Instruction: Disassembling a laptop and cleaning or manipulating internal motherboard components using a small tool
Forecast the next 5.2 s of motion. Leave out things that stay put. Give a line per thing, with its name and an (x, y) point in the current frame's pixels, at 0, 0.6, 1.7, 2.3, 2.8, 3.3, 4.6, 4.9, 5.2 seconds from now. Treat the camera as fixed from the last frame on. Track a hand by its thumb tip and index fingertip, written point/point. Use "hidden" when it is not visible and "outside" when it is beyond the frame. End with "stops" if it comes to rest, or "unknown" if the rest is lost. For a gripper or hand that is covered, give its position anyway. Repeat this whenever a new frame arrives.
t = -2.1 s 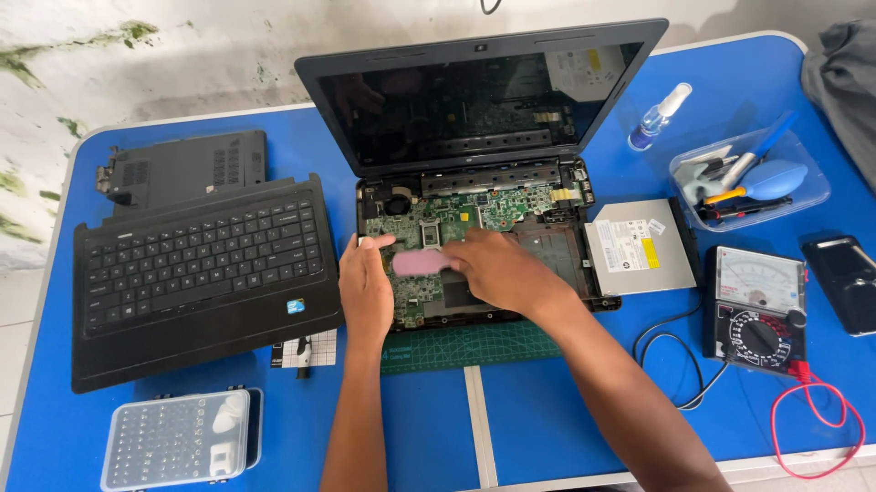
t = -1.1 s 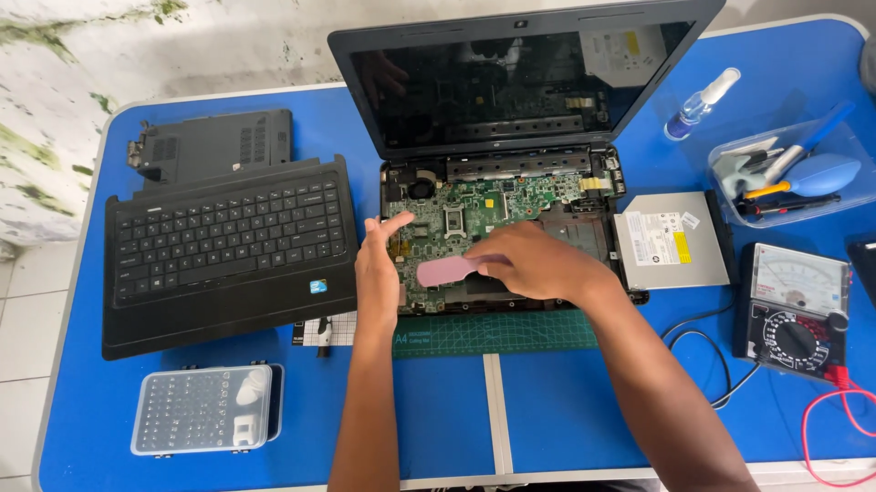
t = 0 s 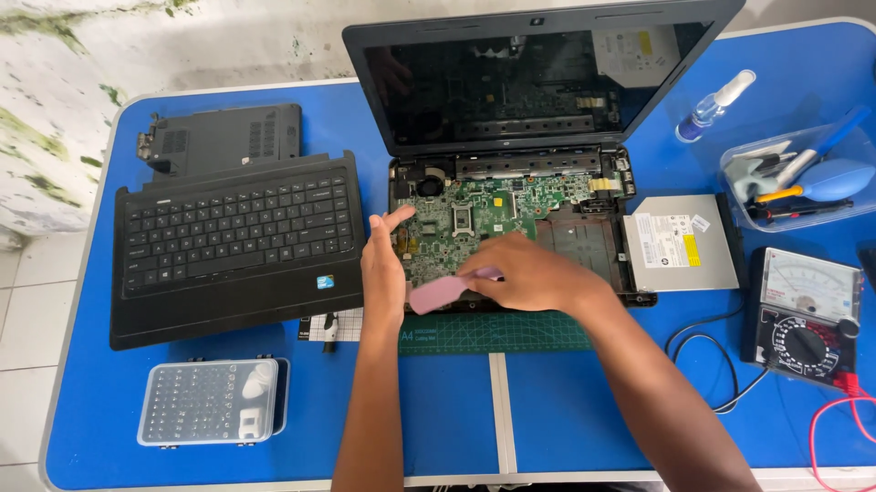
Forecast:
pink cleaning brush: (454, 287) (448, 255) (436, 261) (433, 249) (430, 247) (431, 245) (434, 256) stops
left hand: (369, 214)/(414, 205) (361, 218)/(408, 204) (579, 334)/(584, 297) (576, 329)/(581, 295) (575, 324)/(577, 291) (573, 324)/(575, 291) (569, 315)/(568, 288) stops
right hand: (471, 280)/(454, 281) (460, 256)/(450, 240) (467, 258)/(442, 250) (461, 252)/(447, 249) (453, 248)/(443, 246) (456, 253)/(438, 240) (471, 255)/(434, 248) (468, 263)/(440, 260) (465, 256)/(442, 253)

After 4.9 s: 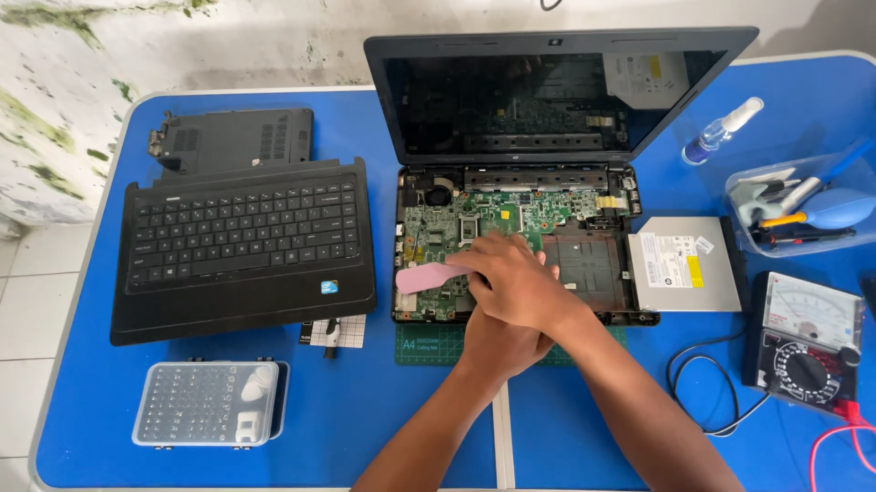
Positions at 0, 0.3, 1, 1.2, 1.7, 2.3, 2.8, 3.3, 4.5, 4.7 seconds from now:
pink cleaning brush: (441, 273) (440, 268) (442, 268) (440, 267) (444, 258) (443, 258) (451, 247) (443, 260) (433, 288) (438, 271)
left hand: (571, 331)/(572, 303) (571, 330)/(571, 305) (570, 328)/(569, 304) (569, 327)/(569, 304) (569, 325)/(566, 303) (568, 323)/(565, 303) (567, 320)/(563, 303) (566, 316)/(559, 301) (560, 312)/(552, 301) (560, 310)/(553, 301)
right hand: (475, 275)/(446, 271) (472, 268)/(449, 264) (471, 273)/(453, 265) (471, 272)/(453, 266) (475, 267)/(447, 256) (475, 268)/(449, 259) (482, 257)/(450, 244) (472, 269)/(446, 257) (467, 286)/(439, 279) (469, 277)/(441, 272)

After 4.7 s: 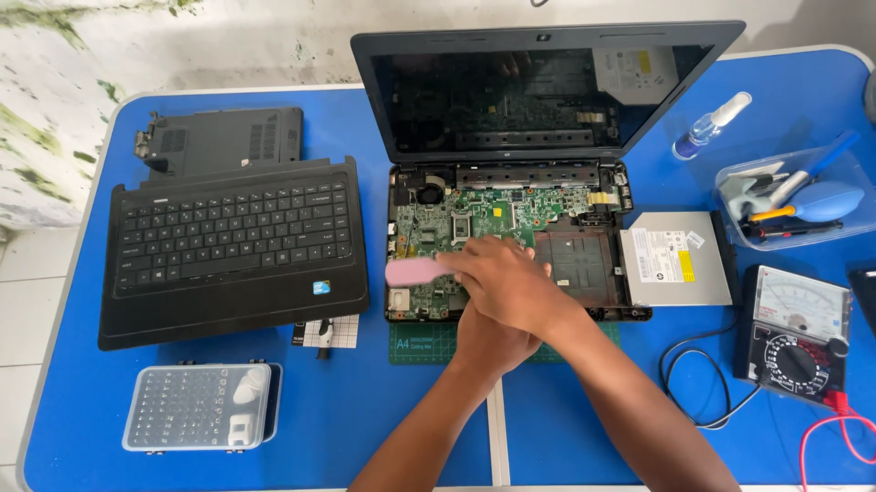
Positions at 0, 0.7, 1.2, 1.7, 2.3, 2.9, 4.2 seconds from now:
pink cleaning brush: (431, 269) (429, 272) (427, 258) (433, 240) (431, 265) (438, 212) (433, 216)
left hand: (554, 306)/(546, 297) (552, 304)/(544, 297) (549, 301)/(541, 296) (547, 298)/(539, 296) (550, 299)/(537, 294) (554, 306)/(542, 279) (553, 301)/(545, 269)
right hand: (462, 274)/(434, 270) (449, 277)/(431, 260) (460, 266)/(446, 247) (465, 256)/(450, 239) (465, 266)/(446, 253) (471, 236)/(460, 216) (465, 227)/(461, 209)

